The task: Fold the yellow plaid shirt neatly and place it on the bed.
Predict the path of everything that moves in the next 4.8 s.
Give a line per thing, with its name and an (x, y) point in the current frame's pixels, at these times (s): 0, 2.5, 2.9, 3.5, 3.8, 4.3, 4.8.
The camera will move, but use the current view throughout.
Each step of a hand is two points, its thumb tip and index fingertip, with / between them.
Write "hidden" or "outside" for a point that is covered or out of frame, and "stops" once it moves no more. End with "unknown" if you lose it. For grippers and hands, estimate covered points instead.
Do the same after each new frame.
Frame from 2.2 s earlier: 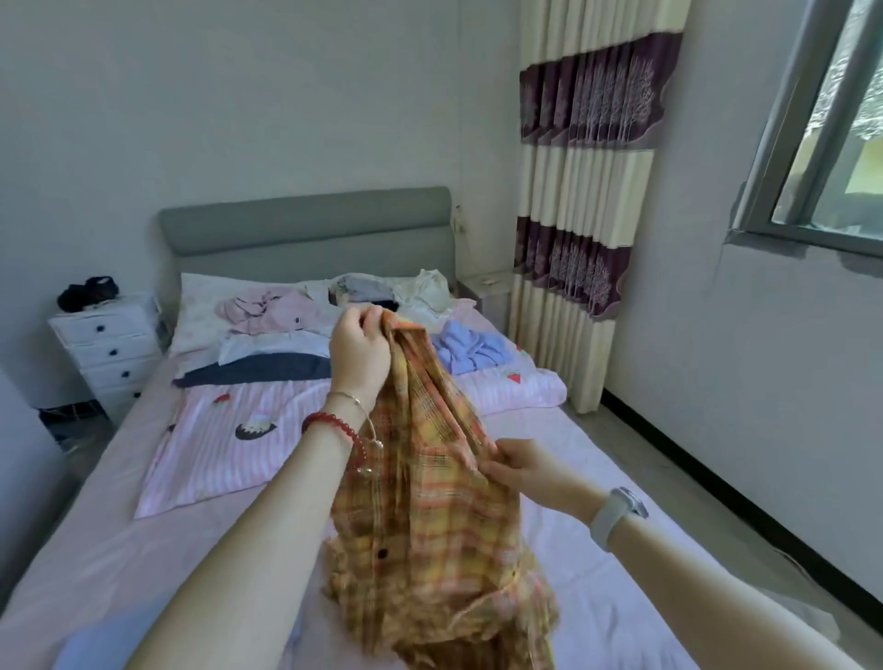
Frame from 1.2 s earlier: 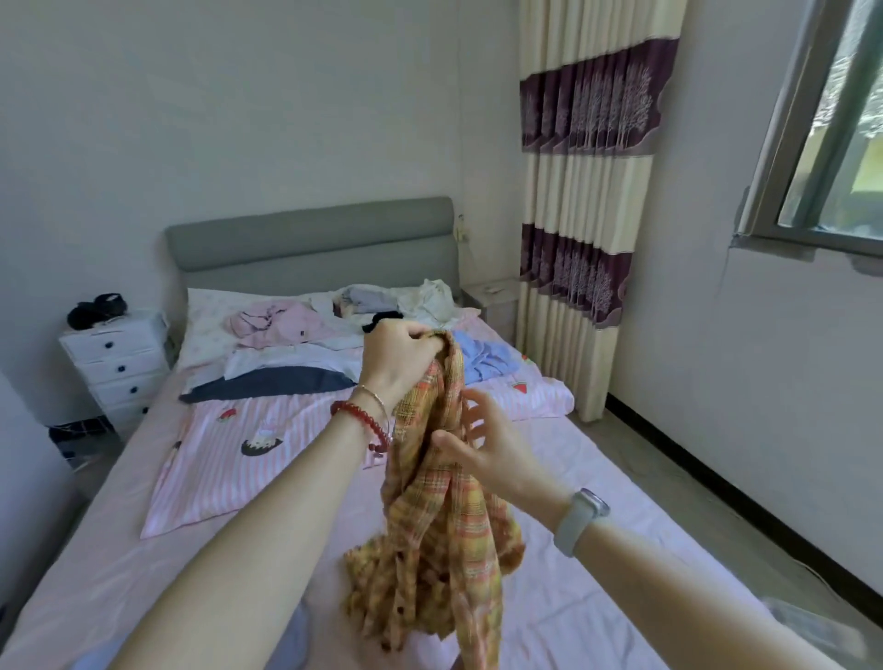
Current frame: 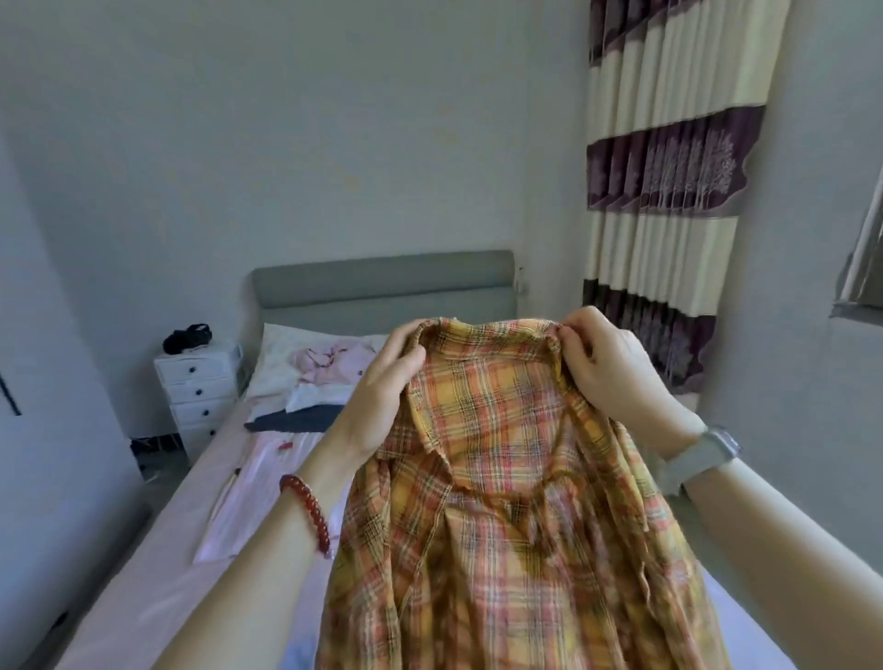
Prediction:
yellow plaid shirt: (504, 511) outside outside outside outside outside outside
right hand: (561, 324)/(560, 329) outside outside outside outside outside outside

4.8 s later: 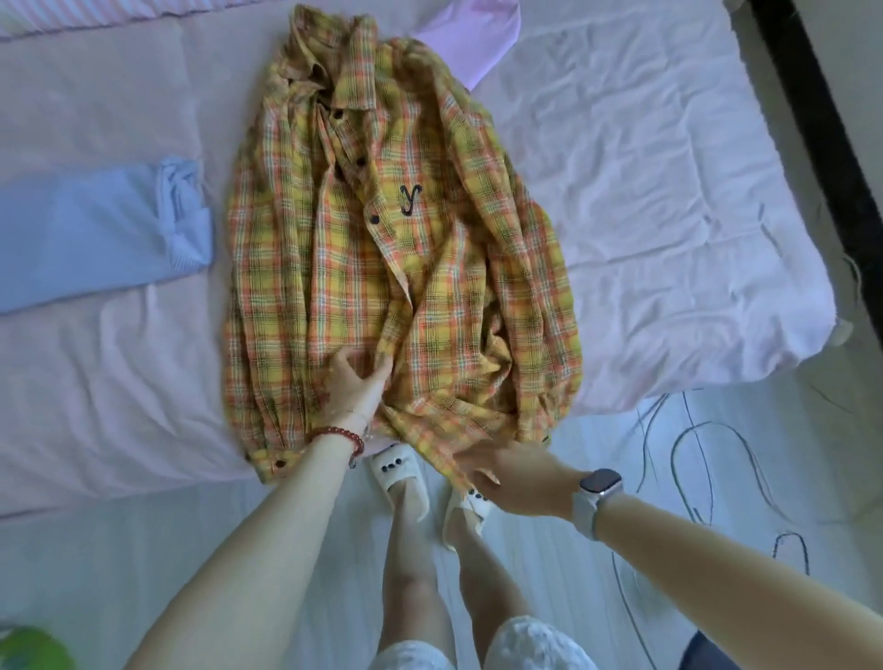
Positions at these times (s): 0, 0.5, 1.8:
left hand: (387, 353)/(356, 347) (400, 339)/(391, 338) (346, 326)/(365, 325)
right hand: (467, 463)/(444, 447) (482, 348)/(491, 336) (529, 387)/(549, 394)

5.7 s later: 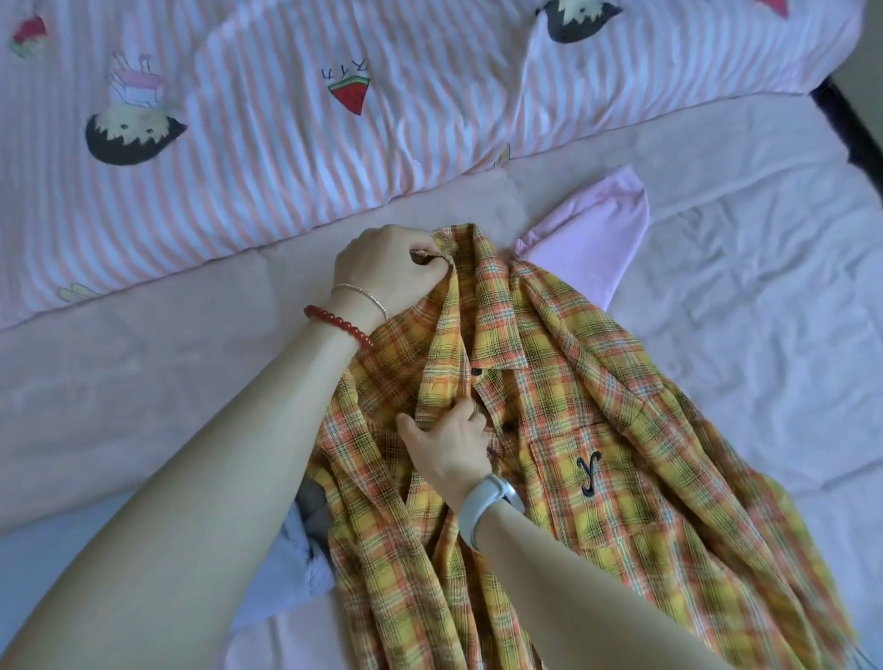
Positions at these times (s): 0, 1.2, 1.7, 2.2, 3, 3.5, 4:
yellow plaid shirt: (552, 497) (545, 487) (566, 508) (604, 572) (602, 588) (583, 566) (581, 571)
right hand: (406, 413)/(455, 408) (617, 473)/(609, 483) (584, 592)/(594, 589) (568, 668)/(573, 665) outside outside (648, 617)/(634, 575)

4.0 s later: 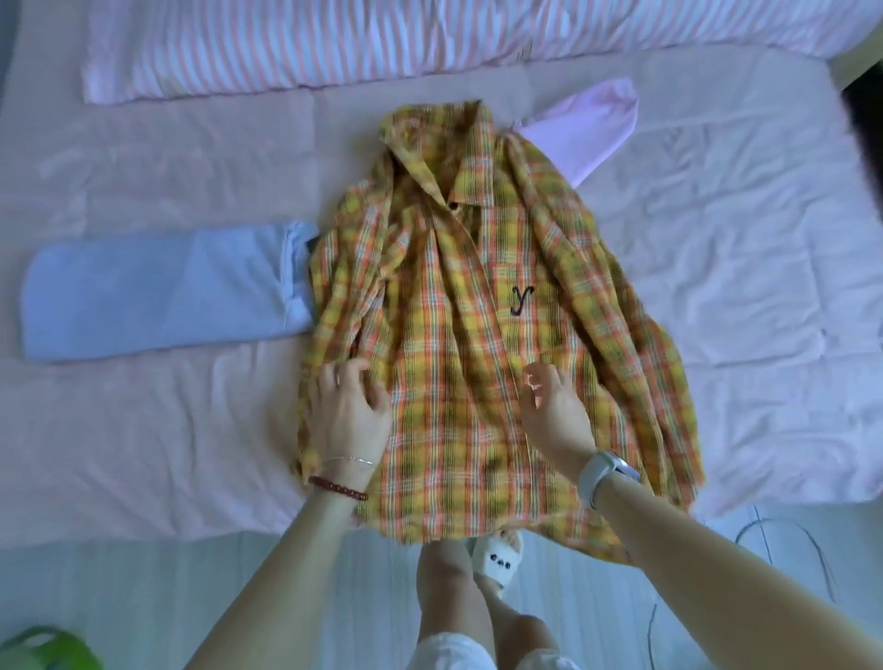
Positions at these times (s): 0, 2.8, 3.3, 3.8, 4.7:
yellow plaid shirt: (486, 338) (473, 306) (558, 263) (590, 260) (628, 251)
right hand: (527, 379)/(528, 361) (625, 339)/(624, 342) (809, 187)/(820, 178) (860, 289)/(843, 283) outside

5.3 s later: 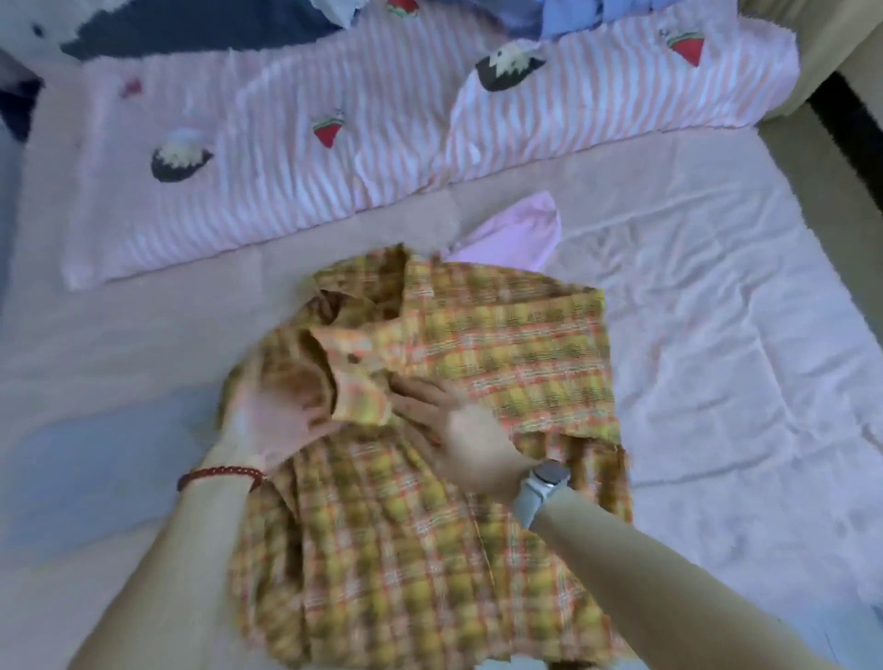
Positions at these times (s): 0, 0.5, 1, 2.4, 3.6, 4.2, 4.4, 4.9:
yellow plaid shirt: (441, 463) (394, 466) (348, 470) (409, 454) hidden (448, 443) (442, 449) (425, 470)
right hand: (399, 418)/(377, 385) (319, 490)/(305, 449) (142, 637)/(173, 569) (510, 401)/(515, 421) unknown

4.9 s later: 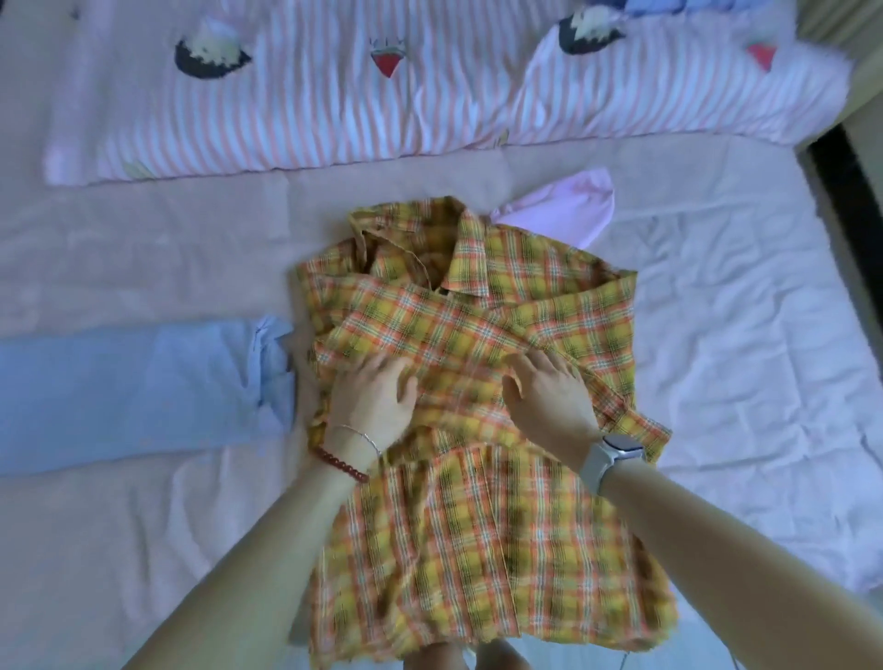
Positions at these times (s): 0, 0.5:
yellow plaid shirt: (476, 428) (455, 372)
left hand: (412, 378)/(408, 362) (381, 246)/(381, 222)
right hand: (508, 373)/(505, 355) (467, 267)/(437, 250)

